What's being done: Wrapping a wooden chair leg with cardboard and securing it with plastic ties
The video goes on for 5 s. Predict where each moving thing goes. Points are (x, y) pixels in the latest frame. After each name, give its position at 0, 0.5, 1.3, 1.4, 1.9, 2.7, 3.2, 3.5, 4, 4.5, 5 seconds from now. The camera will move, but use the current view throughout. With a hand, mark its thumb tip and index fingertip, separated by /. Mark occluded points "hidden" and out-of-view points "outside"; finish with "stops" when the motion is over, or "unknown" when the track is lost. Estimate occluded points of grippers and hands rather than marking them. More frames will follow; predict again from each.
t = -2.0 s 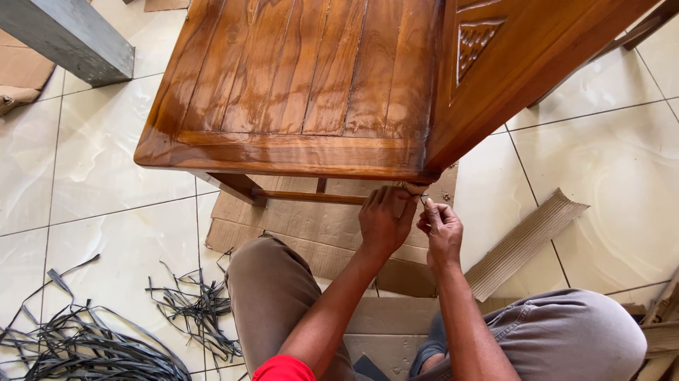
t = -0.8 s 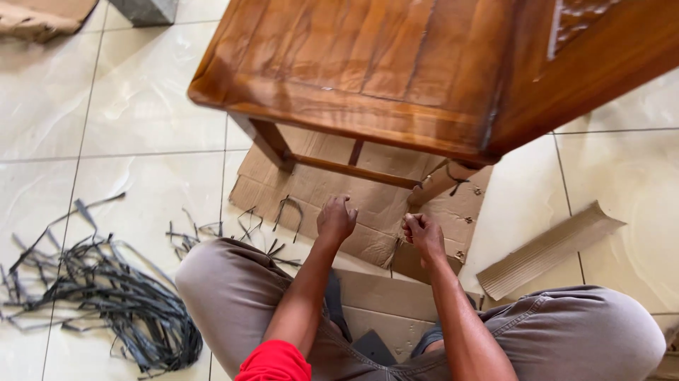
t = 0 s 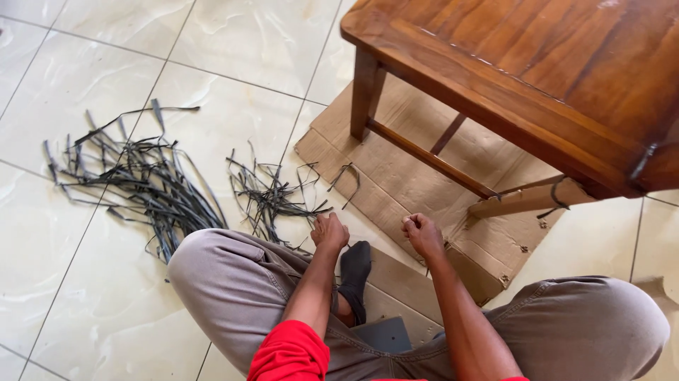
thin black plastic tie: hidden (329, 221) (370, 223) (373, 221) (400, 229) (431, 223) (461, 218) (487, 230) (539, 259) (556, 234) (547, 238)
left hand: (345, 228)/(333, 221) (321, 216)/(320, 215) (366, 209)/(364, 212) (376, 214)/(373, 216) (393, 245)/(392, 246) (436, 219)/(433, 215) (455, 207)/(452, 209) (486, 224)/(483, 223) (517, 217)/(522, 194) (516, 192)/(524, 186) (516, 188)/(515, 185)
right hand: (406, 222)/(405, 223) (389, 222)/(388, 224) (391, 211)/(387, 213) (390, 208)/(386, 210) (410, 203)/(399, 206) (432, 232)/(425, 235) (473, 239)/(472, 234) (492, 238)/(490, 232) (561, 257)/(557, 263) (561, 198)/(557, 199) (556, 202)/(555, 201)

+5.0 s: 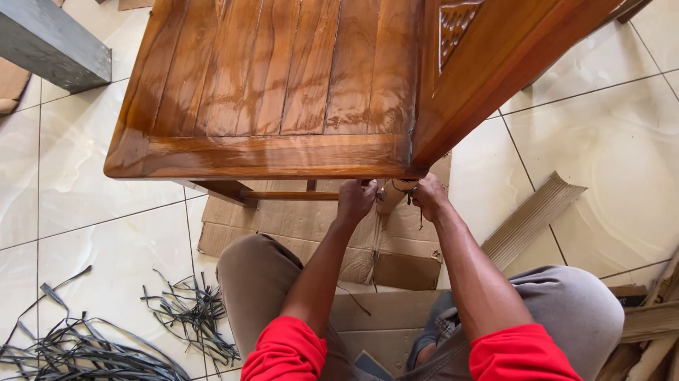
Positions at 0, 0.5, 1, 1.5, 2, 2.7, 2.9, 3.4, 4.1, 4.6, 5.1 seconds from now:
thin black plastic tie: (420, 212) (412, 226) (386, 205) (384, 223) (386, 212) (386, 215) (387, 216) (388, 221) (385, 211) stops
left hand: (373, 183)/(373, 180) (371, 202)/(373, 200) (382, 210)/(384, 207) (389, 215)/(389, 214) (389, 219)/(389, 218) (385, 220)/(385, 213) (386, 219)/(386, 214) (388, 219)/(389, 216) (386, 222)/(388, 218) (383, 217)/(383, 215) (384, 210)/(384, 212)
right hand: (408, 178)/(406, 178) (407, 188)/(404, 188) (396, 212)/(393, 214) (382, 237)/(378, 235) (396, 215)/(396, 212) (390, 221)/(393, 223) (392, 225)/(395, 227) (391, 229)/(394, 229) (387, 213)/(390, 213) stops

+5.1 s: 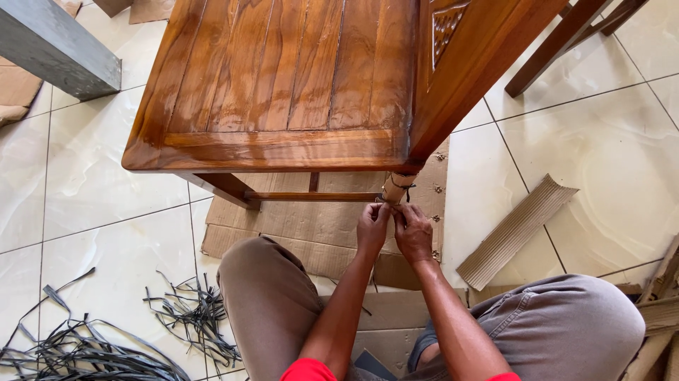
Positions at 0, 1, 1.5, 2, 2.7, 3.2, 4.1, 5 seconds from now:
right hand: (394, 211)/(392, 212) (397, 213)/(394, 209) (399, 212)/(399, 209) (411, 197)/(418, 206) (416, 176)/(415, 183) (413, 177)/(415, 181) (397, 197)/(398, 198) (398, 203)/(397, 201)

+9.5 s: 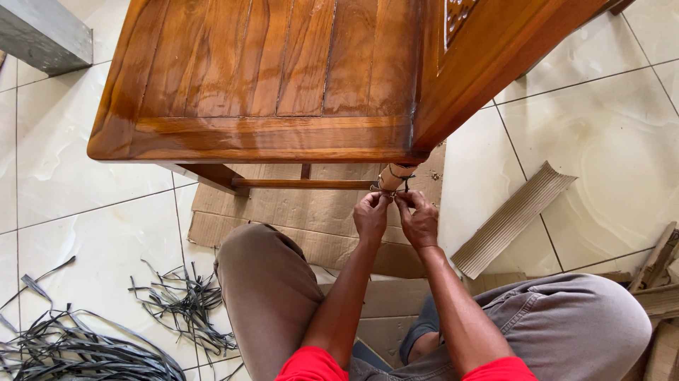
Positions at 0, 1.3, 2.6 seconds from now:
left hand: (387, 197)/(388, 195) (383, 196)/(384, 194) (329, 222)/(326, 218)
right hand: (395, 199)/(396, 197) (404, 203)/(407, 209) (369, 239)/(371, 238)

